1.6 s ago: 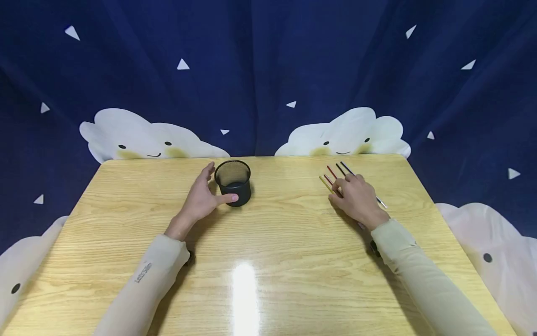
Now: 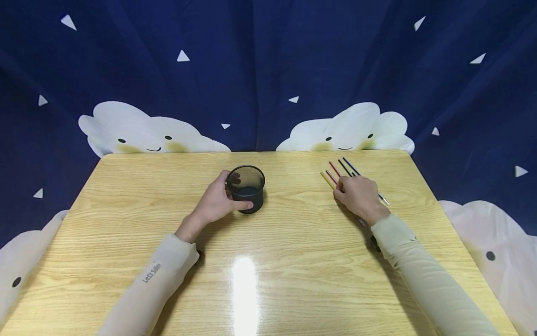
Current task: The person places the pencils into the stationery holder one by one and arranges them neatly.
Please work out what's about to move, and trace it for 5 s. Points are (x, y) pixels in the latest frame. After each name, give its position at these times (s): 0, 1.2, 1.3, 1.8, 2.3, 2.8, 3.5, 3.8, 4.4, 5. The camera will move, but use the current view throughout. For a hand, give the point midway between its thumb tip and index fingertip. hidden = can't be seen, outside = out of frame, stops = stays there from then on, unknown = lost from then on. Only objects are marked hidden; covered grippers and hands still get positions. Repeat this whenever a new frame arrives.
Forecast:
black mesh pencil holder: (247, 189) (261, 201) stops
yellow pencil: (335, 190) (335, 190) (335, 190) (336, 192) (337, 189) (323, 180) (306, 171) (299, 166) (287, 158) (277, 161)
left hand: (248, 192) (263, 204) stops
right hand: (340, 192) (341, 192) (340, 192) (340, 192) (339, 184) (324, 173) (308, 166) (304, 162) (291, 157) (281, 160)

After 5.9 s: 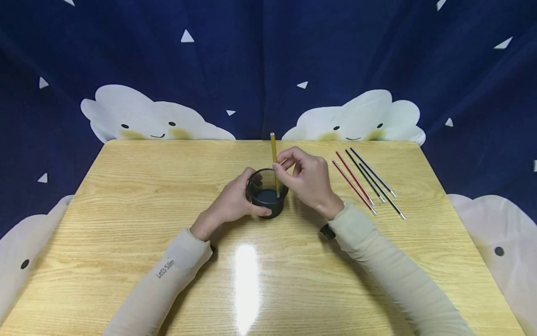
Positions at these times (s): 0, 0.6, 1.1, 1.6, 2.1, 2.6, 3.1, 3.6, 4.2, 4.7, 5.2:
yellow pencil: (275, 165) (271, 172) (270, 175) (266, 178) (260, 179) (256, 180) stops
right hand: (280, 164) (275, 171) (274, 176) (270, 177) (263, 178) (258, 180) (255, 181) (255, 181) (269, 169) (315, 170) (340, 173)

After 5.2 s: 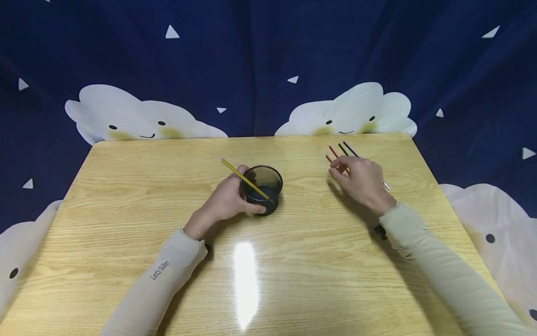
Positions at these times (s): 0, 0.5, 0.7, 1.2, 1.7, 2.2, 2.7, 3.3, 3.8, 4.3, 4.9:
red pencil: (332, 163) (332, 163) (332, 163) (344, 177) (346, 178) (337, 170) (325, 164) (302, 157) (281, 143) (265, 147) (259, 168)
right hand: (334, 168) (342, 169) (343, 171) (344, 173) (344, 170) (335, 160) (323, 154) (302, 149) (284, 140) (269, 143) (261, 164)

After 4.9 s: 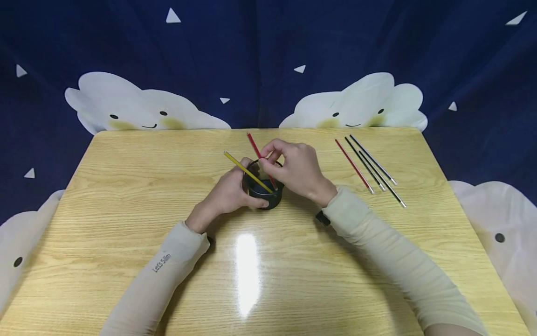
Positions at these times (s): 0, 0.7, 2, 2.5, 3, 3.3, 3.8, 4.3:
red pencil: (263, 162) (256, 168) (252, 170) stops
right hand: (265, 158) (259, 166) (271, 154) (316, 151) (348, 155) (352, 156) (354, 161) (355, 162)

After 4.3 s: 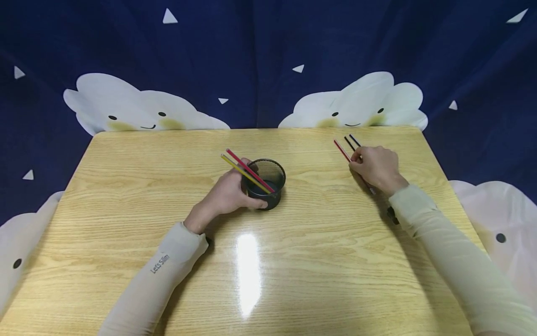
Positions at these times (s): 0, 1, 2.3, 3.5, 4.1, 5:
red pencil: (352, 165) (331, 154) (273, 130) (257, 156) (255, 162) (251, 165)
right hand: (354, 162) (331, 150) (280, 134) (262, 157) (260, 164) (258, 167)

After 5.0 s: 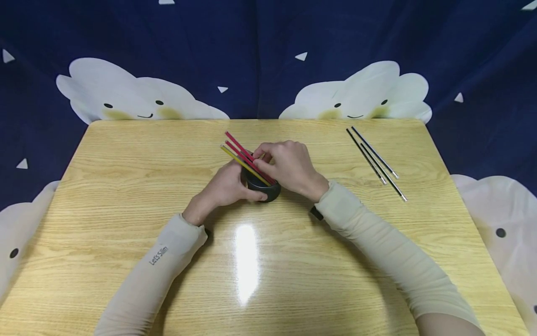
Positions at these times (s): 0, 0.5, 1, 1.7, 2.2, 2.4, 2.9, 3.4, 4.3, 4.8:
dark green pencil: (366, 156) (366, 156) (366, 156) (366, 156) (366, 156) (366, 155) (367, 155) (361, 142) (329, 128) (323, 127)
right hand: (258, 159) (275, 146) (316, 145) (359, 146) (367, 153) (368, 153) (368, 155) (364, 140) (332, 130) (326, 129)

